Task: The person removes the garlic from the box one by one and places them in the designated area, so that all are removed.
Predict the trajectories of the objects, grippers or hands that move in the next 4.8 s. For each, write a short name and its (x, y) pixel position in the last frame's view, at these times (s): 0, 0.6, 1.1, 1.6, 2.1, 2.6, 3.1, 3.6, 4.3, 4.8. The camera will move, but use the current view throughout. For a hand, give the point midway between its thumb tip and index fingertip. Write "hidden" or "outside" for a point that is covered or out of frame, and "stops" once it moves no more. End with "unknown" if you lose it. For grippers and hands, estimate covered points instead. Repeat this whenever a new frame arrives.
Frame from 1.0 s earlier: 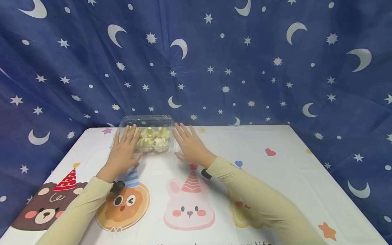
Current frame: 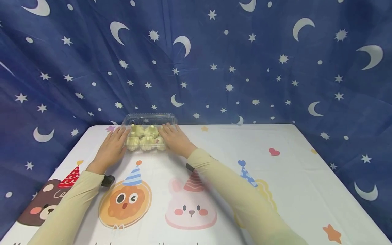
clear plastic clamshell box: (148, 133) (159, 136) (170, 138) (175, 140) (179, 143) stops
garlic bulb: (164, 130) (175, 132) (186, 136) (191, 137) (194, 140) (195, 142) stops
garlic bulb: (151, 131) (161, 134) (172, 136) (176, 138) (180, 141) stops
left hand: (127, 138) (138, 141) (149, 145) (153, 146) (155, 149) (154, 150) (150, 153) (150, 153) (150, 153) (145, 152)
right hand: (162, 136) (174, 138) (186, 142) (191, 145) (194, 150) (186, 151) (165, 153) (155, 152) stops

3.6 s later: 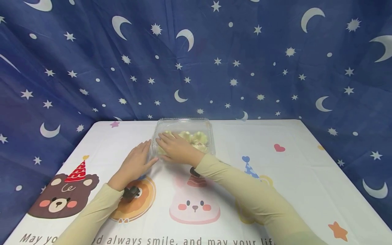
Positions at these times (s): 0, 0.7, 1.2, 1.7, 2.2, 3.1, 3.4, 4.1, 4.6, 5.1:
right hand: (158, 148) (157, 147) (157, 147) (150, 151) (151, 153) (155, 151) (155, 152) (155, 148) (174, 140) (191, 143)

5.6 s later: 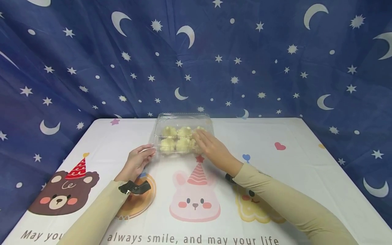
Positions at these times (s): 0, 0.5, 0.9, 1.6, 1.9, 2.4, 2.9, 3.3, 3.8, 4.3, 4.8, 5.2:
clear plastic clamshell box: (183, 136) (184, 136) (185, 136) (186, 136) (187, 135) (185, 136) (185, 138) (185, 139) (185, 139) (186, 143) (188, 147) (190, 152)
garlic bulb: (200, 132) (200, 132) (201, 132) (201, 130) (203, 129) (201, 134) (202, 139) (202, 139) (202, 142) (203, 147) (205, 151) (207, 155)
garlic bulb: (184, 133) (184, 132) (186, 132) (187, 130) (188, 130) (187, 134) (187, 138) (186, 139) (186, 142) (188, 147) (189, 151) (191, 155)
left hand: (154, 148) (155, 147) (155, 147) (156, 146) (157, 146) (155, 148) (154, 154) (153, 155) (151, 159) (151, 165) (152, 169) (153, 173)
right hand: (199, 139) (199, 140) (201, 141) (204, 138) (203, 138) (208, 130) (212, 111) (212, 106) (213, 107) (216, 112) (220, 118) (222, 123)

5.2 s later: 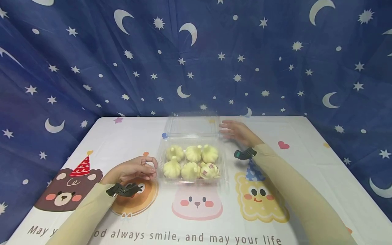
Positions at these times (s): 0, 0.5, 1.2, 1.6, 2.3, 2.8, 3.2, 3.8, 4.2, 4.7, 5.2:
garlic bulb: (209, 154) (210, 154) (210, 154) (210, 154) (209, 155) (207, 156) (207, 156) (206, 156) (205, 155) (207, 152) (209, 145)
left hand: (155, 171) (159, 151) stops
right hand: (224, 122) (224, 127) (218, 137) (210, 144) (209, 152) (207, 152) (206, 153) (208, 155) (207, 154) (208, 151) (212, 143)

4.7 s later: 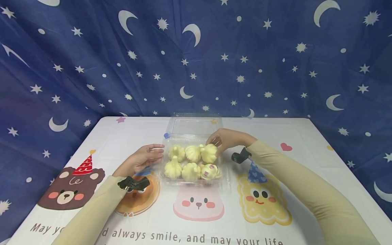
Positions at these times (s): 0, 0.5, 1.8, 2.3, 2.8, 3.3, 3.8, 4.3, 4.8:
garlic bulb: (209, 153) (212, 146) (247, 120) (248, 126) (246, 132) (244, 136) stops
right hand: (210, 152) (214, 144) (250, 120) (250, 126) (249, 132) (247, 136) (248, 136) (248, 135) (252, 131)

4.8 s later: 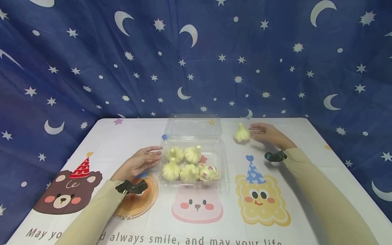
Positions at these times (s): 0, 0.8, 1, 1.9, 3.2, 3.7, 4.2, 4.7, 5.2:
right hand: (251, 132) (248, 126) (239, 127) (207, 147) (196, 152) (194, 155) (194, 153) (192, 156) (194, 157)

